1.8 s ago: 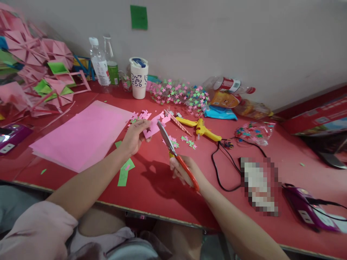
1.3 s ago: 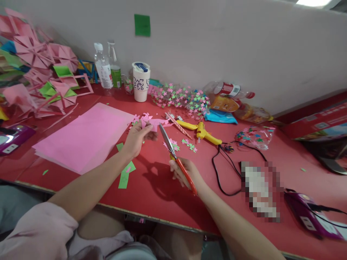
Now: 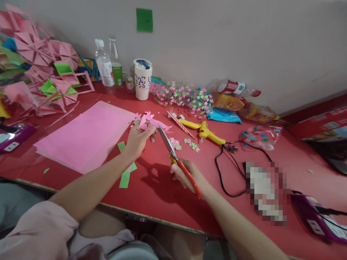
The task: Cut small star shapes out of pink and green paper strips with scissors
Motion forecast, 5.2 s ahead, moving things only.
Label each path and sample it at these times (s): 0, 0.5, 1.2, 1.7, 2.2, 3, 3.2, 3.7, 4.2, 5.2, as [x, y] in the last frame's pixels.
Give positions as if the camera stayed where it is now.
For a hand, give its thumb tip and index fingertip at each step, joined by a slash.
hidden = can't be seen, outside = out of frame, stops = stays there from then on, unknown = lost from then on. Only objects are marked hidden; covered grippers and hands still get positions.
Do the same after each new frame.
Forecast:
small pink paper strip: [148, 123] [148, 123] [148, 123] [149, 124] [155, 129] [156, 129] [156, 130] [156, 130] [156, 127] [151, 118]

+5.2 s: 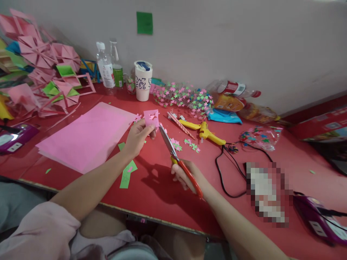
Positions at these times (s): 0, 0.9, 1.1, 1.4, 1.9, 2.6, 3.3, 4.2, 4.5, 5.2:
left hand: [153, 124]/[153, 130] [155, 125]/[155, 128] [155, 126]/[155, 128] [155, 125]/[156, 128] [155, 126]/[155, 129] [155, 126]/[154, 131] [156, 128]/[154, 133] [159, 128]/[160, 135] [158, 129]/[158, 135] [159, 130]/[160, 138]

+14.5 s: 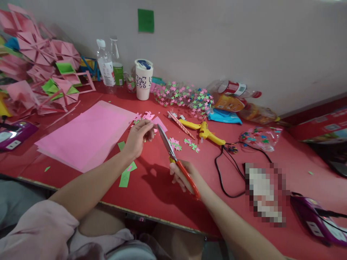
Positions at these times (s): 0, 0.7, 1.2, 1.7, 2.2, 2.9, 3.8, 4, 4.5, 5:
small pink paper strip: [159, 124] [161, 128] [161, 129] [161, 128] [161, 129] [161, 129] [165, 128] stops
left hand: [153, 123]/[154, 129] [154, 126]/[152, 133] [155, 127]/[153, 133] [155, 126]/[154, 133] [155, 128]/[154, 134] [155, 128]/[154, 134] [157, 129]/[155, 132] stops

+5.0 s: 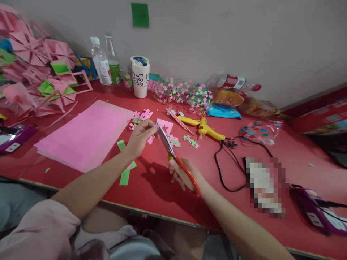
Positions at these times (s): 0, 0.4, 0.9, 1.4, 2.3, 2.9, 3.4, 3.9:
red and yellow scissors: [173, 155] [184, 146] [210, 138] [209, 137] [194, 137] [195, 135] [188, 137] [193, 137]
small pink paper strip: [165, 127] [146, 116] stops
green paper strip: [125, 175] [125, 175] [125, 175] [125, 175] [125, 175] [125, 175] [155, 173] [161, 168]
green paper strip: [123, 147] [123, 147] [123, 147] [123, 147] [123, 147] [144, 152] [148, 152] [161, 157]
left hand: [157, 127]/[155, 132] [159, 128]/[155, 133] [166, 137]/[163, 140] [166, 136]/[166, 140] [133, 135]/[133, 129] [145, 154]/[147, 151] [154, 163]/[154, 148] [160, 160]/[163, 156]
right hand: [166, 157]/[172, 171] [174, 151]/[177, 162] [191, 143]/[198, 152] [193, 143]/[197, 152] [182, 141]/[186, 151] [181, 138]/[186, 148] [180, 141]/[192, 149] [184, 140]/[189, 148]

